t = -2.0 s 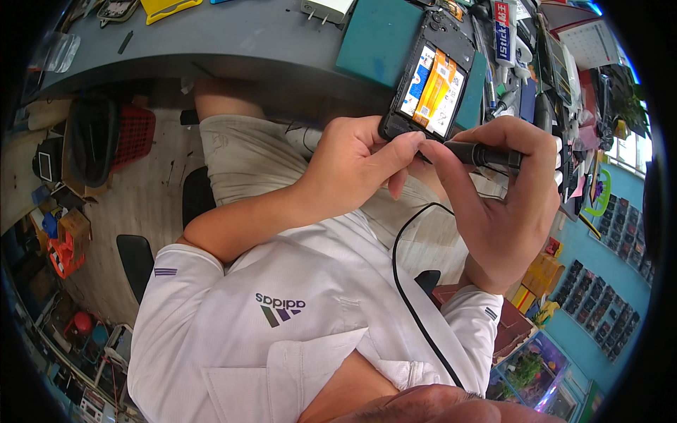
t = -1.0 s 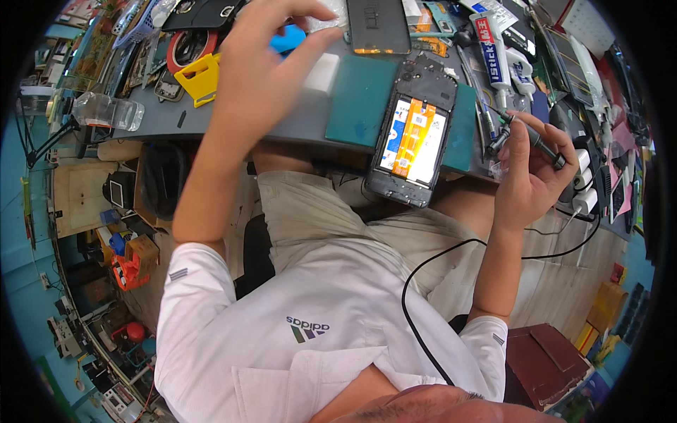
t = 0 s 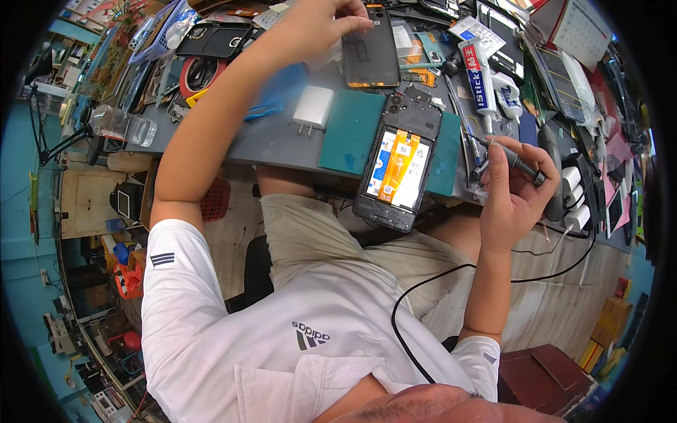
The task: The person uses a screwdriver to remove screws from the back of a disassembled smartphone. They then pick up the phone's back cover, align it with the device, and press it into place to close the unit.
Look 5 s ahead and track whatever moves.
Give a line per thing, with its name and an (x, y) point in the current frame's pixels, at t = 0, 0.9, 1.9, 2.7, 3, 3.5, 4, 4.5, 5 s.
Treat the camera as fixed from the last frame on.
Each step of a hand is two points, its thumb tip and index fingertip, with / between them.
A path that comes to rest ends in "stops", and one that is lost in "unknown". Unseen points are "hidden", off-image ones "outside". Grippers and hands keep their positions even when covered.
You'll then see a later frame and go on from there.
black smartphone with exposed battery: (400, 162) (400, 162) (400, 162) (400, 162) (400, 162) (400, 162) (385, 148) (392, 152) (386, 140)
dark gray precision screwdriver: (512, 160) (515, 156) (423, 209) (414, 196) (410, 193) (402, 193) (371, 181) (388, 173) (372, 183)
left hand: (365, 25)/(357, 24) (347, 185)/(343, 154) (378, 194)/(370, 143) (365, 200)/(338, 133) (344, 196)/(346, 168) (333, 198)/(332, 150) (377, 217)/(352, 154) (382, 210)/(358, 148) (385, 210)/(358, 147)
right hand: (492, 151)/(526, 147) (495, 148)/(528, 142) (391, 216)/(429, 188) (395, 199)/(415, 172) (392, 199)/(411, 169) (385, 201)/(399, 171) (360, 197)/(366, 159) (367, 193)/(380, 156) (351, 195)/(367, 155)

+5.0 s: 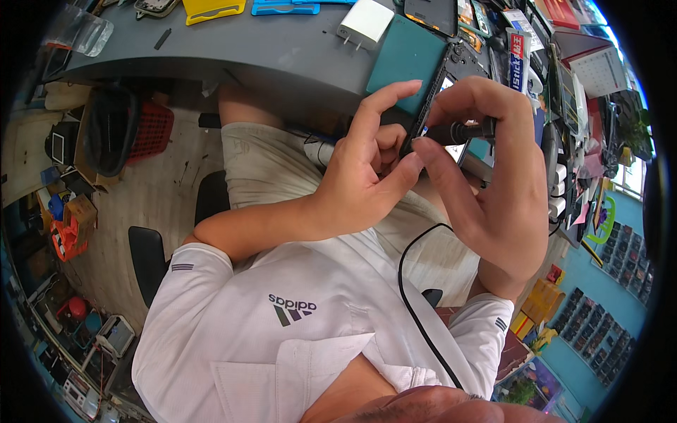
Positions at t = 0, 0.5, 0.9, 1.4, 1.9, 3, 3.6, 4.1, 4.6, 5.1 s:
black smartphone with exposed battery: (442, 87) (451, 102) (450, 109) (444, 100) (452, 103) (451, 112) stops
dark gray precision screwdriver: (455, 132) (464, 127) (460, 129) (462, 128) (460, 142) (535, 161) (540, 170) (538, 165) stops
left hand: (420, 159)/(407, 83) (419, 157)/(406, 82) (420, 157)/(407, 83) (419, 159)/(407, 85) (413, 160)/(410, 83) (410, 28)/(439, 21) (440, 38)/(455, 33) (438, 39)/(453, 34) (457, 38)/(460, 27) (461, 34)/(465, 28)
right hand: (416, 137)/(462, 101) (429, 131)/(466, 97) (432, 129)/(468, 97) (422, 133)/(463, 100) (431, 139)/(467, 108) (517, 151)/(554, 169) (524, 171)/(563, 178) (525, 166)/(561, 176) (532, 157)/(558, 167) (525, 155)/(556, 166)

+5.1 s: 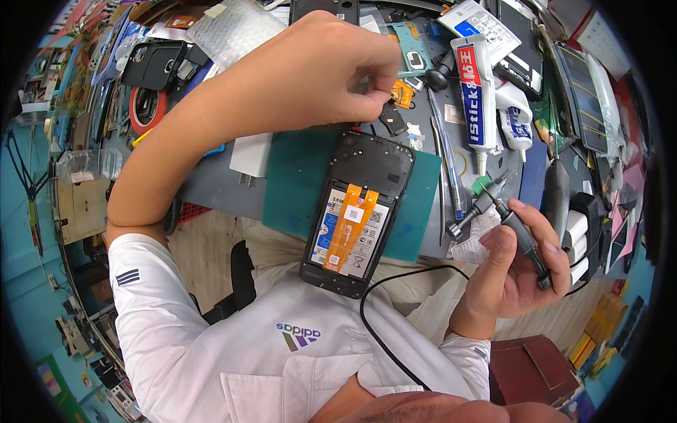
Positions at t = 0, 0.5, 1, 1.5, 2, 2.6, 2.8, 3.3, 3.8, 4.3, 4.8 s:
dark gray precision screwdriver: (521, 237) (520, 233) (526, 247) (358, 331) (356, 327) (345, 318) (349, 303) (343, 297) (336, 298) (332, 298) (327, 296)
left hand: (372, 95)/(372, 85) (366, 86)/(378, 70) (321, 233)/(298, 177) (309, 277)/(270, 219) (312, 272)/(276, 213) (314, 265)/(281, 219) (283, 270)/(268, 217) (271, 279)/(269, 225) (274, 275)/(265, 234) (276, 276)/(269, 235) (277, 275)/(264, 239)
right hand: (498, 230)/(547, 241) (497, 224)/(547, 236) (498, 236)/(554, 246) (340, 321)/(377, 336) (343, 315)/(369, 333) (335, 301)/(334, 317) (341, 294)/(345, 297) (336, 291)/(335, 285) (335, 293)/(325, 287) (331, 292)/(321, 285) (326, 289)/(314, 282)

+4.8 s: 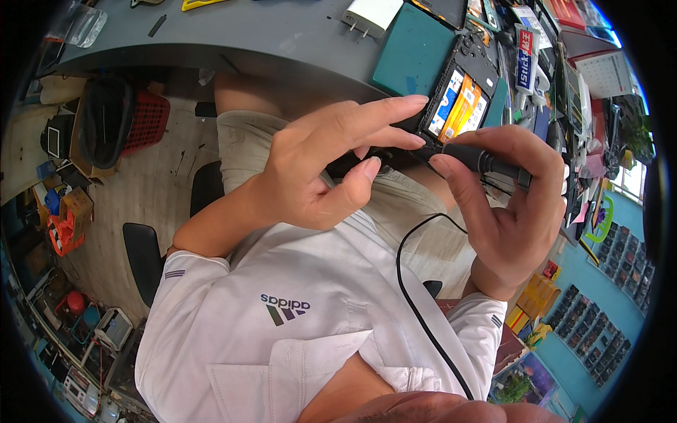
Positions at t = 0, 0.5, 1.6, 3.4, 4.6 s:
dark gray precision screwdriver: (474, 159) (472, 158) (476, 149) (467, 153) (465, 146)
left hand: (357, 156)/(397, 90) (357, 154)/(392, 89) (434, 155)/(435, 163) (432, 153)/(434, 168) (434, 153)/(429, 172)
right hand: (444, 164)/(491, 131) (436, 160)/(484, 130) (448, 151)/(478, 127) (443, 157)/(463, 132) (441, 148)/(453, 114)

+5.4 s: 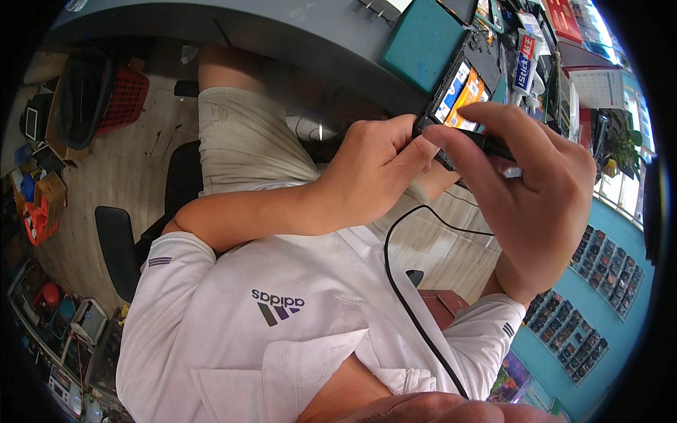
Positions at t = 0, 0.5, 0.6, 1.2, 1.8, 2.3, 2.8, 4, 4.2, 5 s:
black smartphone with exposed battery: (462, 96) (458, 94) (452, 92) (458, 90) (455, 97) (450, 97) (444, 94) (527, 64) (520, 66) (509, 65)
dark gray precision screwdriver: (481, 143) (477, 141) (473, 136) (476, 139) (536, 122) (497, 110) (508, 116) hidden hidden hidden
left hand: (437, 139)/(426, 157) (438, 140)/(424, 159) (435, 140)/(423, 159) (430, 139)/(423, 158) (408, 109)/(415, 151) (433, 111)/(425, 130) (430, 106)/(429, 116) (486, 91)/(534, 67) (482, 114)/(532, 77) (465, 124)/(527, 91)
right hand: (452, 149)/(472, 118) (453, 145)/(472, 115) (447, 137)/(469, 105) (450, 143)/(471, 104) (527, 122)/(538, 111) (496, 106)/(502, 91) (502, 113)/(513, 93) (548, 115)/(550, 84) (545, 109)/(540, 79) (531, 104)/(529, 82)

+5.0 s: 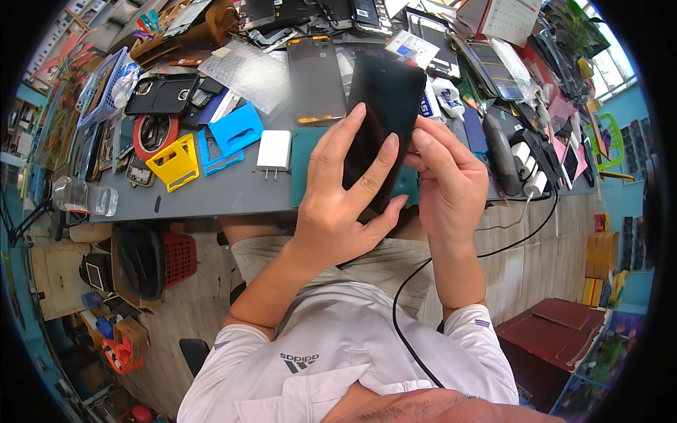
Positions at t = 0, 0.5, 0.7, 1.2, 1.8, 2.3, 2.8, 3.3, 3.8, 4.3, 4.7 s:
black smartphone with exposed battery: (381, 127) (384, 126) (383, 126) (381, 128) (382, 129) (382, 130) (382, 131) (380, 131) (380, 131) (386, 131) (388, 143)

